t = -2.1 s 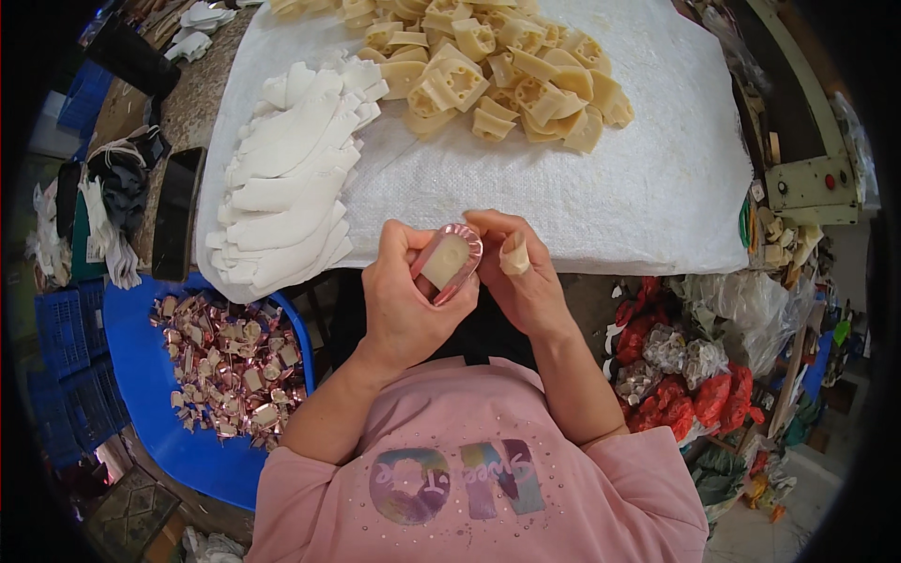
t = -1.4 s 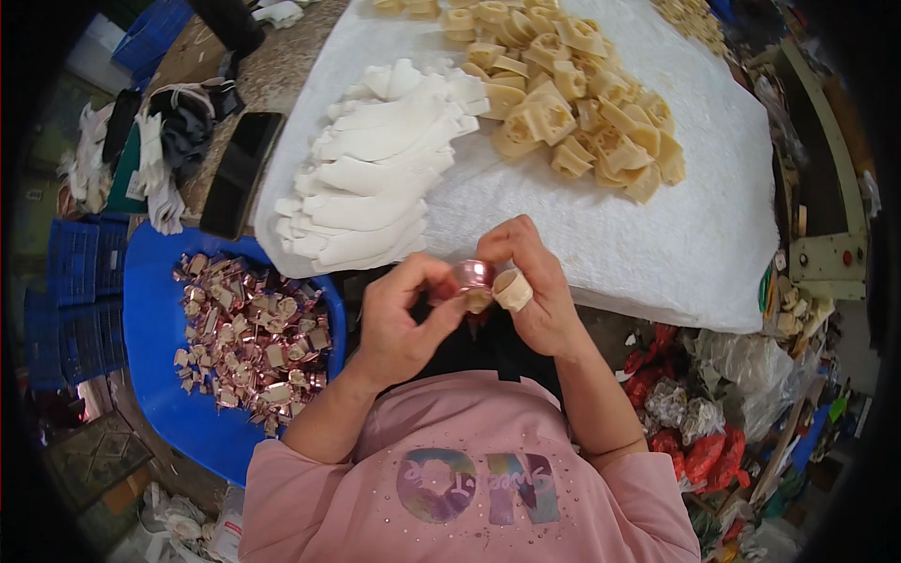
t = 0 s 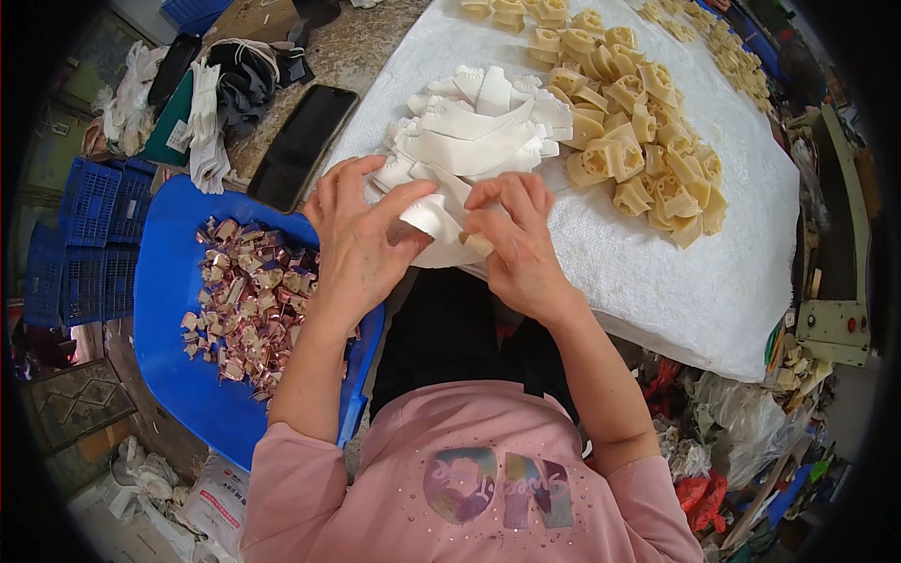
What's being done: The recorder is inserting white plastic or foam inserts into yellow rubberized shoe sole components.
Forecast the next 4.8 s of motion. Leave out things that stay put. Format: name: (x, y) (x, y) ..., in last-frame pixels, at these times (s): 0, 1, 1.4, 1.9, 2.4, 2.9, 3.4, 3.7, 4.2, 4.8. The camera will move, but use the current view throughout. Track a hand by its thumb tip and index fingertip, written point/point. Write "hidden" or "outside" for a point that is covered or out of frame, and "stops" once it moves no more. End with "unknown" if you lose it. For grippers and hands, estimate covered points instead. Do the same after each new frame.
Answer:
white curved strip with pink foil back: (439, 211) (550, 268) (559, 256) (547, 260) (553, 256) (547, 254) (555, 265) (574, 280) (565, 283) (571, 289)
yellow plastic heel block: (633, 196) (633, 196) (627, 200) (639, 234) (617, 232) (623, 262) (630, 306) (608, 318) (598, 309) (592, 292)
left hand: (418, 241)/(431, 189) (558, 286)/(563, 258) (552, 251)/(567, 246) (539, 253)/(552, 240) (541, 251)/(558, 236) (538, 250)/(553, 233) (542, 256)/(560, 245) (563, 283)/(586, 276) (563, 291)/(582, 277) (566, 290)/(570, 280)
right hand: (491, 245)/(471, 233) (573, 298)/(571, 279) (625, 218)/(630, 202) (626, 253)/(644, 225) (623, 263)/(626, 222) (615, 261)/(630, 257) (612, 315)/(644, 292) (598, 314)/(632, 308) (590, 310)/(620, 297) (591, 322)/(593, 309)

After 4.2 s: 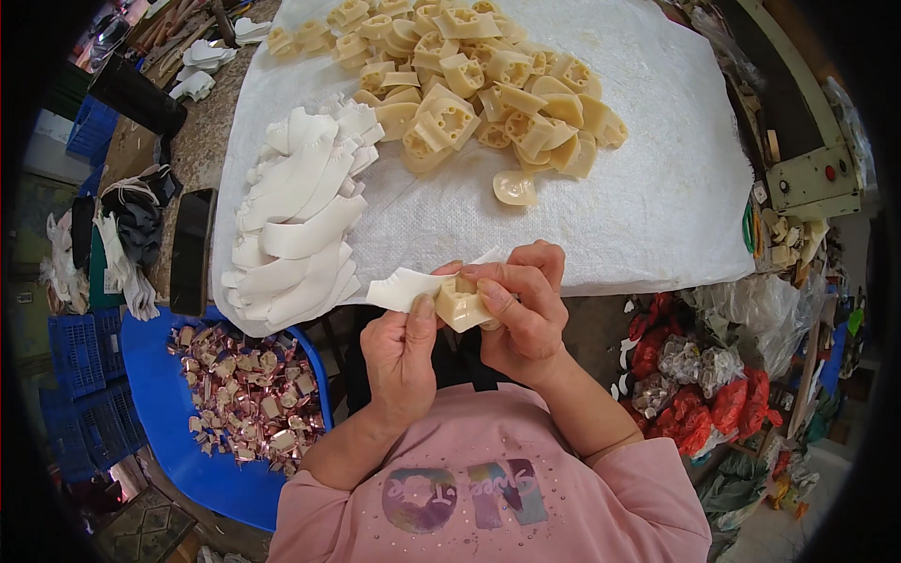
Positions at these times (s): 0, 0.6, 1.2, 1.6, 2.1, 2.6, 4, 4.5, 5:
white curved strip with pink foil back: (422, 289) (439, 288) (451, 296) (455, 306) (460, 271) (480, 296) (456, 285) (466, 298) (465, 311)
yellow plastic heel block: (463, 303) (459, 284) (470, 297) (457, 297) (440, 296) (477, 308) (471, 304) (485, 311) (493, 292)
left hand: (419, 298)/(449, 270) (426, 294)/(435, 279) (458, 303)/(453, 284) (475, 308)/(458, 309) (435, 318)/(433, 315) (459, 328)/(464, 320) (463, 298)/(454, 286) (476, 304)/(461, 293) (461, 332)/(465, 288)
right hand: (475, 298)/(476, 283) (485, 309)/(472, 299) (474, 310)/(467, 297) (480, 319)/(462, 303) (490, 308)/(484, 292) (516, 310)/(488, 303) (482, 290)/(475, 276) (485, 296)/(499, 291) (488, 312)/(492, 242)

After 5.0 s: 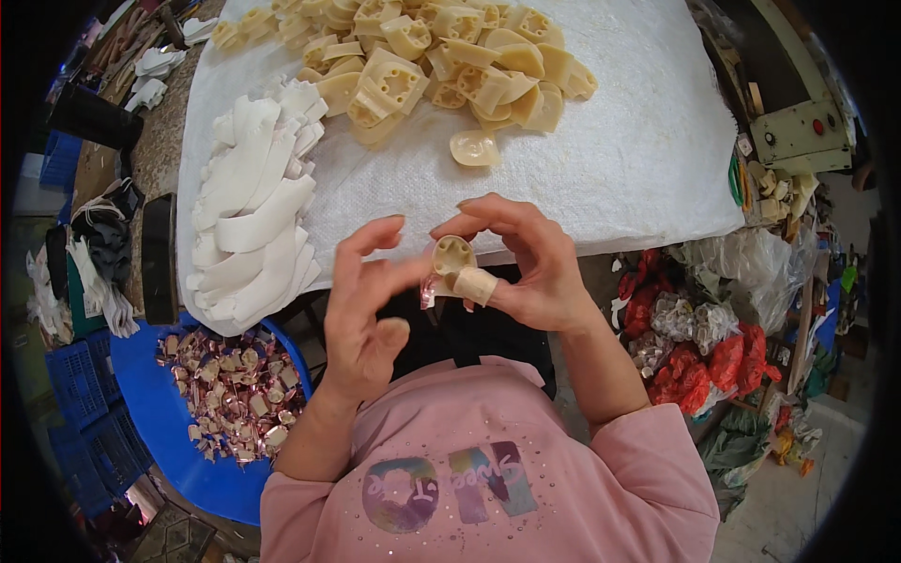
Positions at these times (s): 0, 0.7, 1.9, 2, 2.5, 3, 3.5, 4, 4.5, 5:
white curved strip with pink foil back: (429, 286) (456, 330) (398, 266) (407, 268) (434, 260) (442, 316) (442, 293) (422, 284) (388, 284) (197, 368)
yellow plastic heel block: (452, 263) (451, 309) (413, 275) (420, 277) (443, 278) (445, 294) (433, 278) (412, 278) (391, 291) (198, 370)
left hand: (426, 309)/(426, 261) (417, 303)/(418, 216) (378, 294)/(402, 208) (424, 311)/(396, 211) (438, 297)/(428, 247) (464, 295)/(432, 270) (458, 271)/(415, 261) (436, 279)/(402, 264) (398, 310)/(386, 289) (204, 379)/(184, 367)
right hand: (456, 285)/(452, 208) (425, 278)/(419, 278) (440, 272)/(444, 228) (431, 278)/(437, 239) (461, 235)/(453, 256) (464, 258)/(442, 265) (457, 247)/(430, 241) (448, 276)/(417, 239) (392, 290)/(406, 267) (314, 228)/(285, 201)

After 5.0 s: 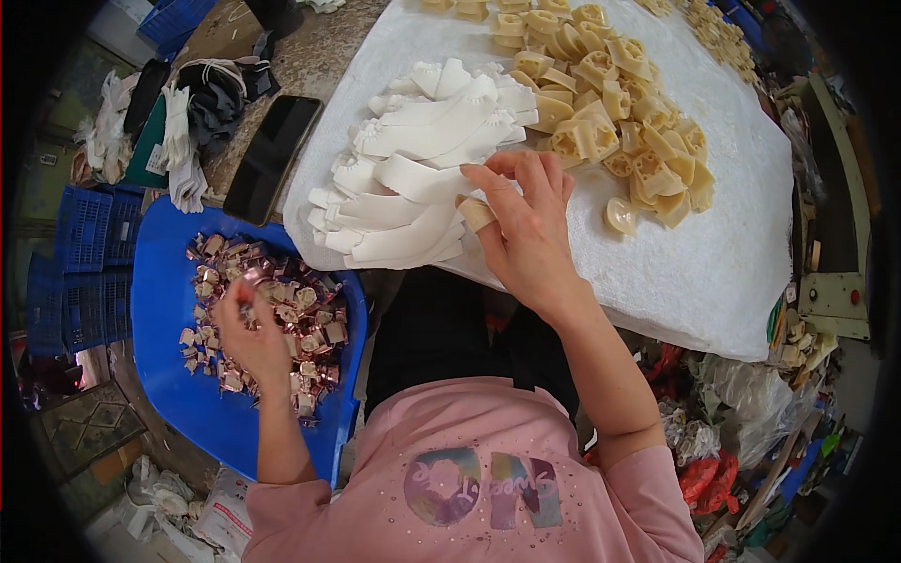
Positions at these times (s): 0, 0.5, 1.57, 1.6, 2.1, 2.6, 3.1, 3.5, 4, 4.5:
yellow plastic heel block: (619, 217) (619, 217) (585, 231) (581, 231) (593, 293) (576, 305) (568, 292) (554, 282) (570, 297) hidden
white curved strip with pink foil back: (429, 182) (405, 173) (509, 249) (507, 250) (527, 258) (542, 271) (535, 266) (533, 285) (554, 295) (542, 304)
left hand: (256, 296)/(240, 274) (400, 250)/(420, 229) (481, 245)/(512, 224) (480, 246)/(512, 225) (514, 259)/(537, 241) (539, 285)/(566, 275) (525, 272)/(538, 256) (532, 289)/(537, 272) (540, 311)/(549, 278) (561, 315)/(542, 306)
right hand: (477, 213)/(469, 176) (459, 198)/(443, 174) (599, 252)/(598, 225) (597, 253)/(593, 222) (581, 296)/(619, 273) (571, 304)/(600, 295) (567, 299)/(588, 290) (560, 311)/(564, 301) (559, 309)/(566, 295) (549, 331)/(549, 319)

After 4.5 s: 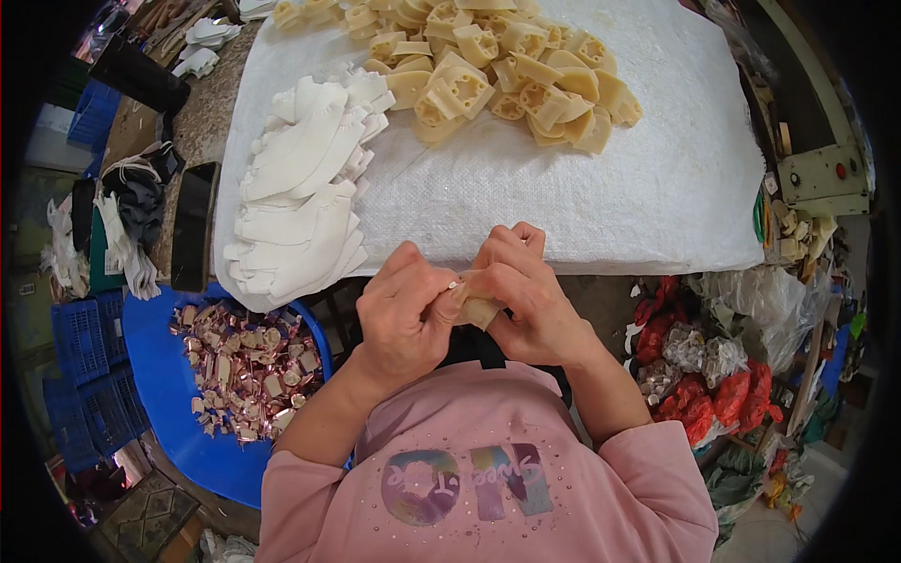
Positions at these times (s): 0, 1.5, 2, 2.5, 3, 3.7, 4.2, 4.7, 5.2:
yellow plastic heel block: hidden (471, 272) (469, 305) (470, 278) (489, 280) (479, 285) (485, 302) (469, 280) (463, 265)
white curved strip with pink foil back: (456, 284) (471, 260) (494, 318) (492, 266) (469, 274) (464, 276) (475, 293) (466, 264) (445, 268)
left hand: (476, 291)/(455, 286) (466, 290)/(468, 295) (466, 305)/(458, 313) (464, 282)/(453, 263) (483, 285)/(471, 270) (468, 287)/(483, 227) (446, 288)/(463, 218) (448, 268)/(458, 221) (403, 257)/(442, 195)
right hand: (481, 307)/(469, 297) (498, 277)/(480, 263) (484, 303)/(471, 256) (492, 282)/(476, 244) (487, 269)/(494, 261) (477, 306)/(475, 248) (481, 265)/(464, 259) (480, 284)/(452, 250) (495, 252)/(459, 226)

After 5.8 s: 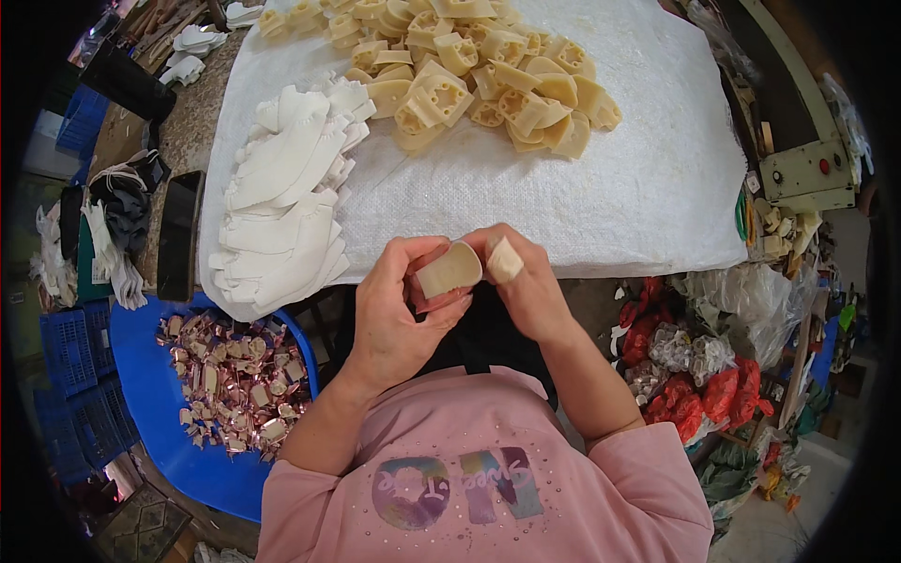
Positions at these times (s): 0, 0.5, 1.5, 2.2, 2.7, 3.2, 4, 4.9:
yellow plastic heel block: (449, 270) (454, 289) (446, 270) (436, 263) (244, 311) hidden hidden hidden
white curved strip with pink foil back: (429, 289) (439, 315) (454, 289) (434, 257) (240, 308) hidden hidden hidden
white curved strip with pink foil back: hidden hidden hidden hidden hidden hidden (307, 242) (424, 227)
left hand: (468, 299)/(443, 247) (465, 299)/(451, 260) (466, 262)/(433, 254) (445, 285)/(425, 269) (249, 329)/(237, 326) (239, 313)/(219, 290) (281, 269)/(270, 233) (374, 284)/(342, 229)
right hand: (474, 253)/(462, 252) (466, 260)/(461, 264) (469, 249)/(448, 239) (446, 272)/(445, 247) (377, 249)/(361, 220) (348, 224)/(325, 212) (349, 224)/(329, 213) (473, 218)/(476, 206)

